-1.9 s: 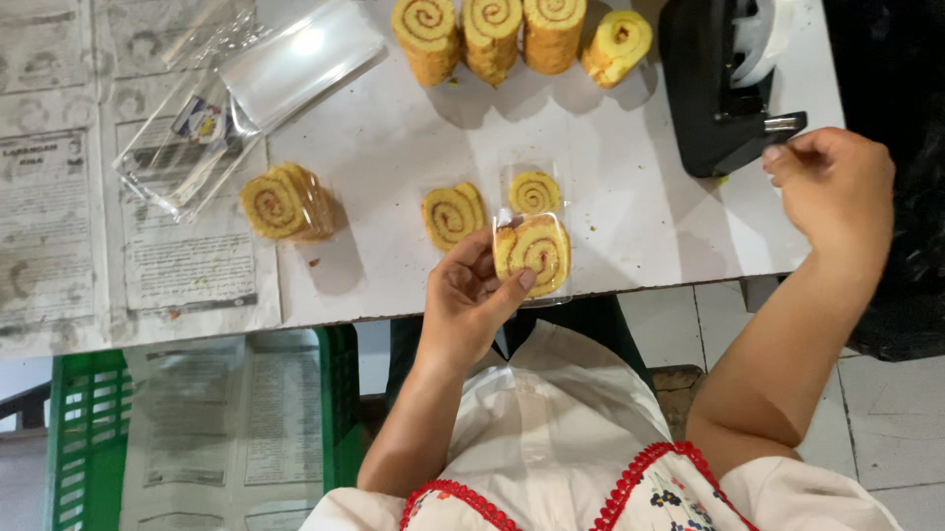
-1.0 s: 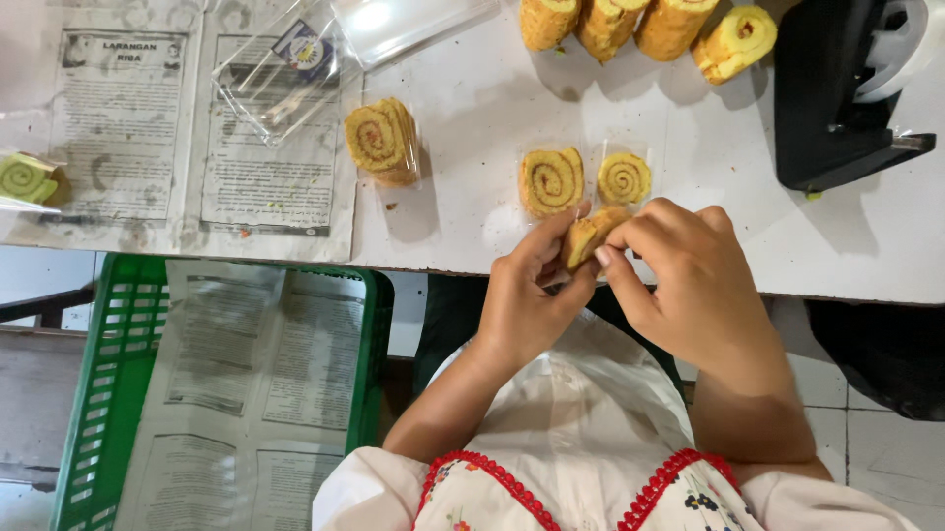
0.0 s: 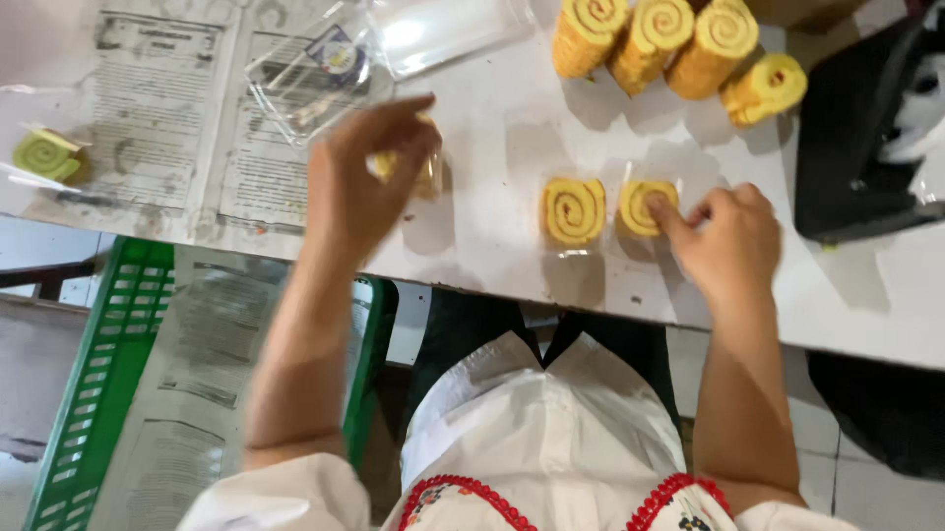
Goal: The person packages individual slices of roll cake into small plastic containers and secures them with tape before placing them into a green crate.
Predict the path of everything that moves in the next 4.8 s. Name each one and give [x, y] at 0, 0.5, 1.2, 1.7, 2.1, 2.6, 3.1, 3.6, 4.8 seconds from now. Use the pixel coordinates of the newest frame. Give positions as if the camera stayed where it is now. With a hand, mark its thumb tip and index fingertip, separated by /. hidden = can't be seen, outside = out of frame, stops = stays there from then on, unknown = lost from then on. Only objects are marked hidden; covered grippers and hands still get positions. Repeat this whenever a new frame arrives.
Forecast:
pale yellow roll cake end slice: [777, 80] [777, 80] [777, 80] [777, 80] [777, 80] [784, 88] [796, 77] [688, 242] [597, 274]
clear plastic wrapper: hidden hidden outside [515, 252] [584, 301] [573, 289] [600, 245] [612, 260] [599, 296]
left hand: [424, 136]/[427, 100] [406, 81]/[409, 62] outside [459, 229]/[465, 211] [527, 320]/[551, 268] [555, 294]/[584, 254] [563, 257]/[593, 220] [605, 280]/[630, 224] [596, 275]/[591, 247]
right hand: [652, 204]/[699, 230] [721, 208]/[730, 215] [813, 209]/[778, 218] [623, 372]/[687, 206] [617, 298]/[611, 292] [791, 129]/[779, 38] [774, 114]/[787, 58] [666, 276]/[686, 203] [615, 285]/[632, 252]

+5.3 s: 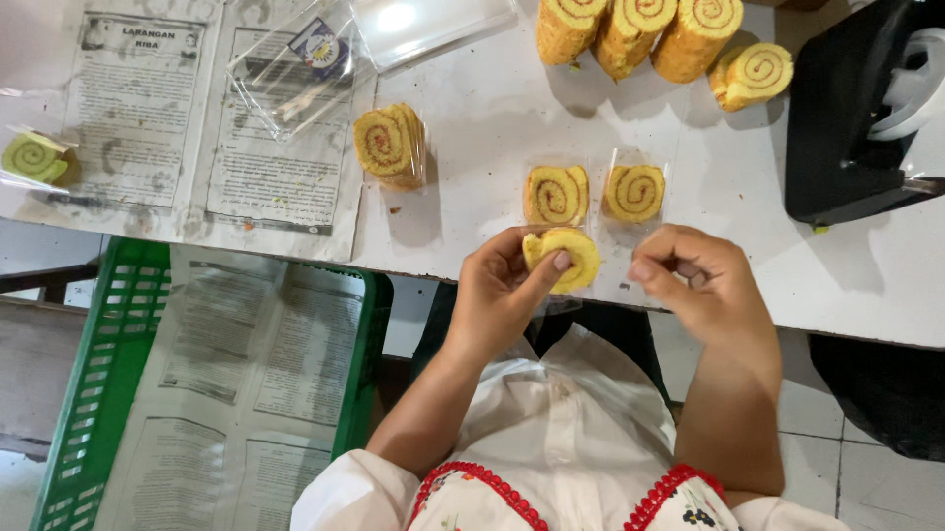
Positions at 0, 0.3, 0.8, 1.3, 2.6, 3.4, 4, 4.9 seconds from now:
pale yellow roll cake end slice: [563, 260] [571, 254] [576, 270] [626, 254] [591, 260] [649, 271] [662, 262] [634, 273]
clear plastic wrapper: [576, 274] [576, 274] [578, 283] [622, 262] [594, 263] [646, 276] [659, 266] [635, 277]
left hand: [572, 253]/[563, 234] [589, 260]/[579, 241] [578, 275]/[588, 239] [614, 330]/[594, 264] [586, 268]/[574, 254] [630, 276]/[619, 262] [644, 267]/[636, 253] [623, 278]/[608, 263]
right hand: [634, 263]/[631, 278] [583, 293]/[601, 289] [619, 280]/[634, 252] [643, 271]/[650, 242] [631, 269]/[627, 253] [847, 226]/[852, 222] [907, 167]/[913, 180] [809, 289]/[803, 295]

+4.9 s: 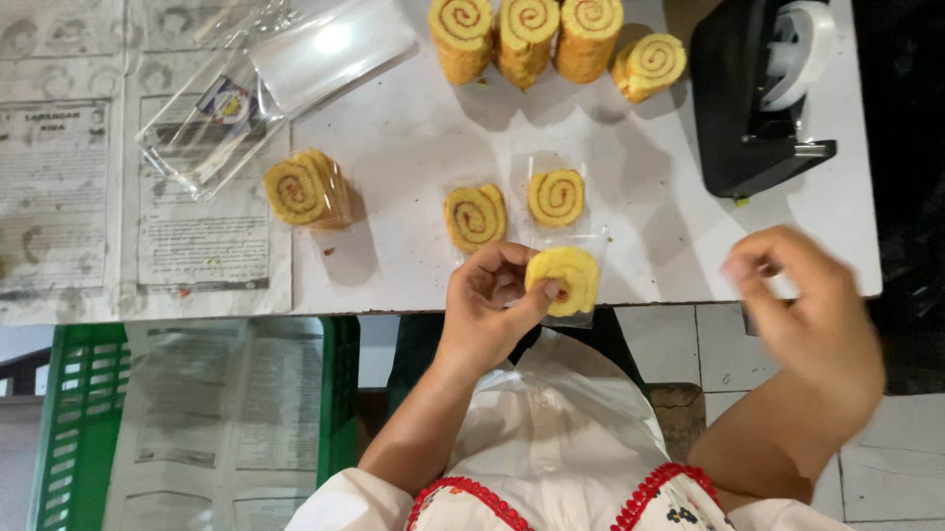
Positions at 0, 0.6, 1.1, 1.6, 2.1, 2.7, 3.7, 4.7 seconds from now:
pale yellow roll cake end slice: [563, 280] [559, 294] [558, 295] [579, 186] [565, 191] stops
clear plastic wrapper: [565, 283] [560, 297] [559, 296] [578, 187] [563, 188] stops
clear plastic wrapper: hidden hidden hidden hidden hidden [264, 70] [516, 292] [481, 258]
left hand: [556, 285]/[539, 273] [551, 311]/[547, 287] [542, 298]/[546, 281] [305, 232]/[299, 208] [303, 125]/[302, 90] [246, 80]/[259, 92] [417, 374]/[458, 271] [448, 267]/[469, 229]
right hand: [736, 265]/[733, 272] [592, 297]/[603, 292] [590, 304]/[570, 293] [608, 190]/[608, 196] [592, 194]/[610, 193] [620, 192]/[621, 199] [580, 286]/[582, 270] [672, 98]/[664, 39]

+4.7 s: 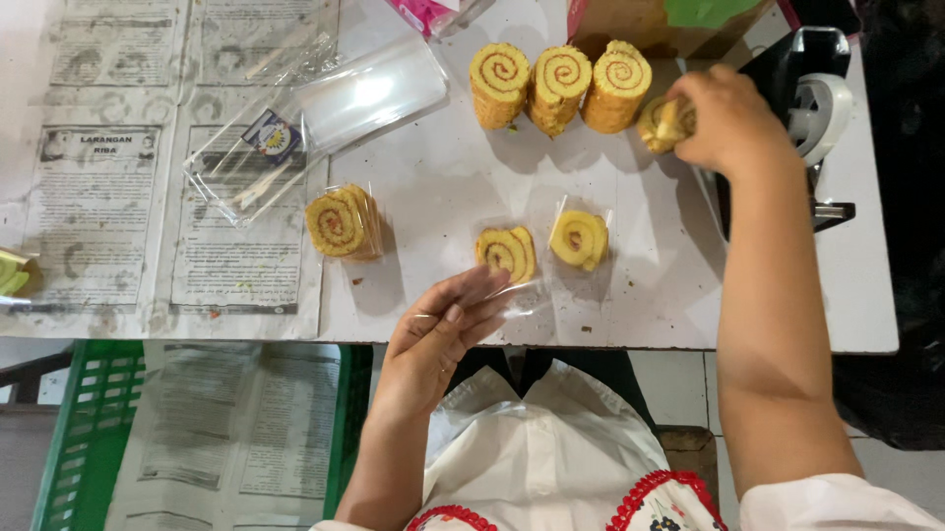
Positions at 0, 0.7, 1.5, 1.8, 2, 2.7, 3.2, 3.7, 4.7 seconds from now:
yellow spiral roll cake slice: [672, 118] [552, 295] [530, 296] [531, 295] [531, 293] [507, 313] [509, 324] [510, 313] [556, 288]
clear plastic wrapper: [495, 301] [499, 330] [500, 321] [493, 322] [495, 320] [511, 324] [534, 318] [518, 326] [559, 289]
left hand: [463, 309]/[484, 273] [504, 348]/[523, 289] [503, 328]/[501, 270] [478, 323]/[507, 264] [466, 317]/[504, 251] [505, 317]/[497, 276] [511, 332]/[499, 286] [518, 321]/[498, 278] [540, 337]/[514, 281]
right hand: [681, 155]/[674, 100] [539, 320]/[563, 265] [548, 301]/[548, 262] [532, 330]/[553, 255] [534, 329]/[552, 255] [534, 338]/[530, 292] [588, 294]/[578, 310] [528, 318]/[534, 331] [566, 302]/[597, 274]

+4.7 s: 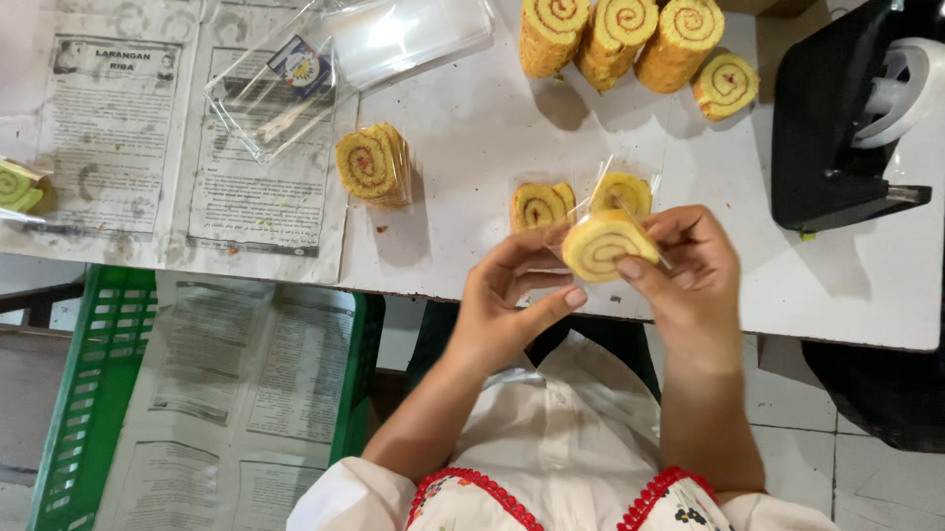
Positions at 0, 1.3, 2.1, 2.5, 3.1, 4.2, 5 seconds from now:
yellow spiral roll cake slice: [608, 246] [588, 268] [617, 259] [608, 259] [610, 277] [657, 195] [608, 194]
clear plastic wrapper: [611, 248] [593, 269] [618, 258] [610, 258] [612, 282] [657, 192] [610, 190]
left hand: [591, 296]/[566, 235] [584, 273]/[572, 258] [606, 268]/[601, 255] [602, 261]/[593, 253] [606, 285]/[592, 273] [473, 267]/[479, 228] [350, 95]/[358, 60]
right hand: [619, 262]/[654, 235] [636, 266]/[642, 235] [868, 174]/[875, 170] [849, 206]/[852, 213] [796, 271]/[793, 256] [679, 198]/[683, 206] [688, 187]/[706, 189]

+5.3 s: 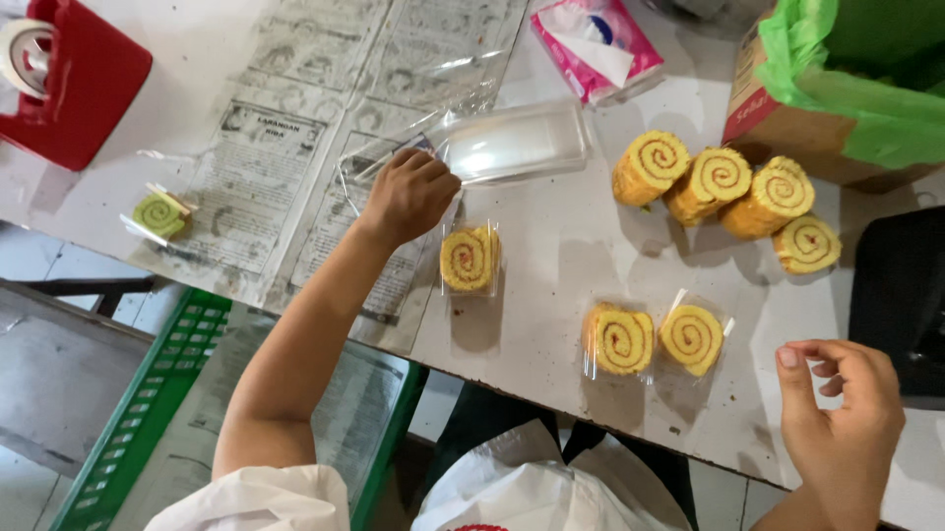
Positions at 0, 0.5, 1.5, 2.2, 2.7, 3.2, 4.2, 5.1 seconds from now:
yellow spiral roll cake slice: [806, 243] [806, 243] [806, 243] [814, 252] [734, 394] [696, 408] [646, 402] [662, 391]
clear plastic wrapper: [461, 174] [516, 402] [716, 437] [626, 360] [673, 419] [649, 419] [643, 409] [659, 396]
left hand: [452, 178]/[446, 193] [453, 365]/[463, 378] [668, 439]/[681, 432] [617, 355]/[631, 335] [685, 441]/[690, 396] [667, 446]/[657, 364] [644, 407]/[630, 356] [677, 426]/[655, 372]
right hand: [789, 348]/[796, 349] [757, 450]/[763, 393] [795, 442]/[773, 420] [787, 286]/[828, 232] [694, 414]/[766, 372] [678, 417]/[737, 379] [747, 387]/[766, 352] [637, 465]/[672, 416]

